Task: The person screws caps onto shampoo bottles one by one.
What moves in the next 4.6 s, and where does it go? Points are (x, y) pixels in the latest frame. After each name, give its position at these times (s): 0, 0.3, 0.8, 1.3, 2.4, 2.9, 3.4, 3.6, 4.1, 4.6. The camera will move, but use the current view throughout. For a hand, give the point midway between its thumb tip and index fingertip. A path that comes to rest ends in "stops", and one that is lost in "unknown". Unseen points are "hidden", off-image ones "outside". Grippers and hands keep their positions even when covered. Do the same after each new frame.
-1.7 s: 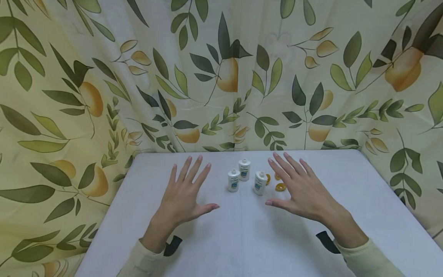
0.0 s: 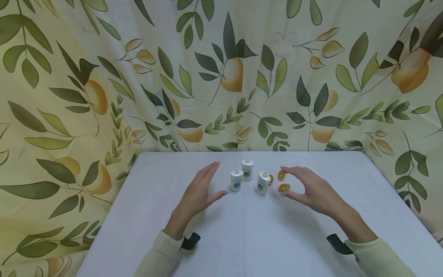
yellow bottle cap: (284, 188) (284, 188) (284, 188) (284, 188) (284, 188) (284, 187) (284, 187) (283, 185) (284, 181) (286, 175)
left hand: (231, 178) (233, 176) (235, 175) (239, 175) (245, 178) (245, 179) (244, 179) (243, 178) (240, 173) (240, 172)

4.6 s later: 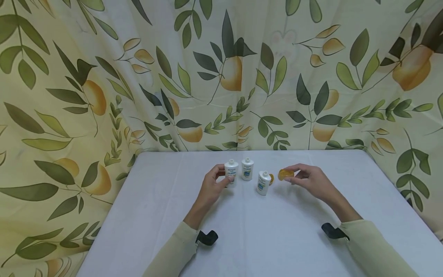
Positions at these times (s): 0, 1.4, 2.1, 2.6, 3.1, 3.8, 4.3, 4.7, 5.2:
small white shampoo bottle: (231, 174) (238, 175) (244, 177) stops
yellow bottle cap: (286, 175) (273, 165) (262, 160) (255, 157) (250, 158) stops
left hand: (240, 172) (246, 173) (251, 175) stops
right hand: (293, 174) (280, 165) (269, 161) (264, 157) (259, 157) (258, 159) (260, 158) (261, 160) (255, 158)

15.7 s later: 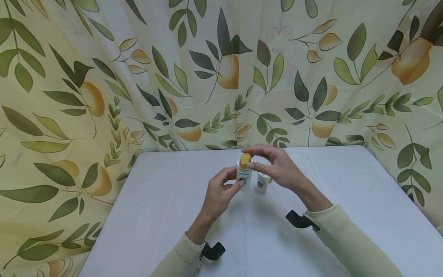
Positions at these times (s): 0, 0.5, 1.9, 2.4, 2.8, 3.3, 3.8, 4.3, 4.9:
small white shampoo bottle: (244, 176) (243, 176) (241, 175) (243, 177) (244, 177) (243, 177) (240, 179) (232, 185) (219, 192)
yellow bottle cap: (245, 160) (245, 159) (244, 159) (244, 161) (246, 161) (246, 161) (242, 165) (233, 172) (219, 182)
left hand: (251, 175) (250, 174) (250, 174) (251, 176) (252, 177) (251, 176) (248, 179) (241, 185) (228, 195)
right hand: (254, 159) (253, 160) (252, 160) (251, 161) (251, 162) (251, 162) (249, 166) (240, 172) (226, 183)

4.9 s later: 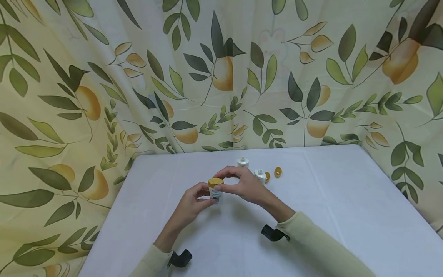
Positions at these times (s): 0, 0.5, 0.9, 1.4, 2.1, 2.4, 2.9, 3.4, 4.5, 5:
small white shampoo bottle: (215, 193) (209, 202) (207, 200) (207, 199) stops
yellow bottle cap: (215, 182) (208, 188) (206, 189) (205, 188) stops
left hand: (224, 196) (217, 201) (216, 200) (215, 199) (213, 198) (213, 198) (214, 189) (217, 177) (251, 175) (258, 178)
right hand: (222, 183) (216, 189) (213, 189) (212, 189) (211, 189) (211, 188) (218, 185) (233, 175) (271, 163) (273, 168)

